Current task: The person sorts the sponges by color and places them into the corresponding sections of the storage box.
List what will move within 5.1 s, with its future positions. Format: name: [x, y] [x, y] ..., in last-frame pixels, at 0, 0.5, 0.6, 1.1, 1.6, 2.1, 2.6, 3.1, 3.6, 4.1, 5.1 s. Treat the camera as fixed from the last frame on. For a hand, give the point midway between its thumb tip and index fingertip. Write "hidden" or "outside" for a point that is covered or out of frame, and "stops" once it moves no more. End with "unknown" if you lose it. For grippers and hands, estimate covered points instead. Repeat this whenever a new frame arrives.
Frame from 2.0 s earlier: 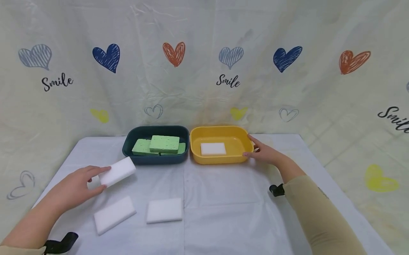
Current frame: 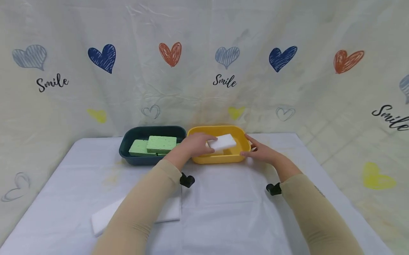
white rectangular sponge: [222, 143] [229, 148] stops
white rectangular sponge: [169, 210] [169, 210] [169, 210] [169, 210] [169, 210] [169, 210] [169, 210] [169, 210] [169, 210] [160, 217] [161, 211]
left hand: [221, 147] [230, 150] [227, 150] [230, 149] [232, 149] [226, 144] [206, 148] [185, 164] [165, 193] [155, 215] [158, 211]

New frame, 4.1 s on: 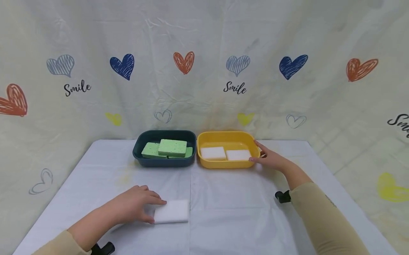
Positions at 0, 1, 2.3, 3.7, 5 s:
white rectangular sponge: [171, 211] [171, 208] [220, 153] [239, 152] [239, 152]
left hand: [165, 215] [168, 211] [217, 157] [233, 149] [171, 179]

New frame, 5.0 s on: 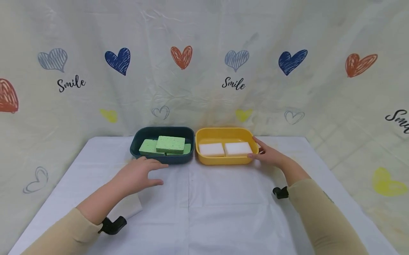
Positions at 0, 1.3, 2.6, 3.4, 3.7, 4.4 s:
white rectangular sponge: [127, 208] [124, 210] [173, 166] [212, 141] [213, 144] [214, 147]
left hand: [169, 176] [128, 215] [179, 169] [218, 143] [220, 146] [221, 145]

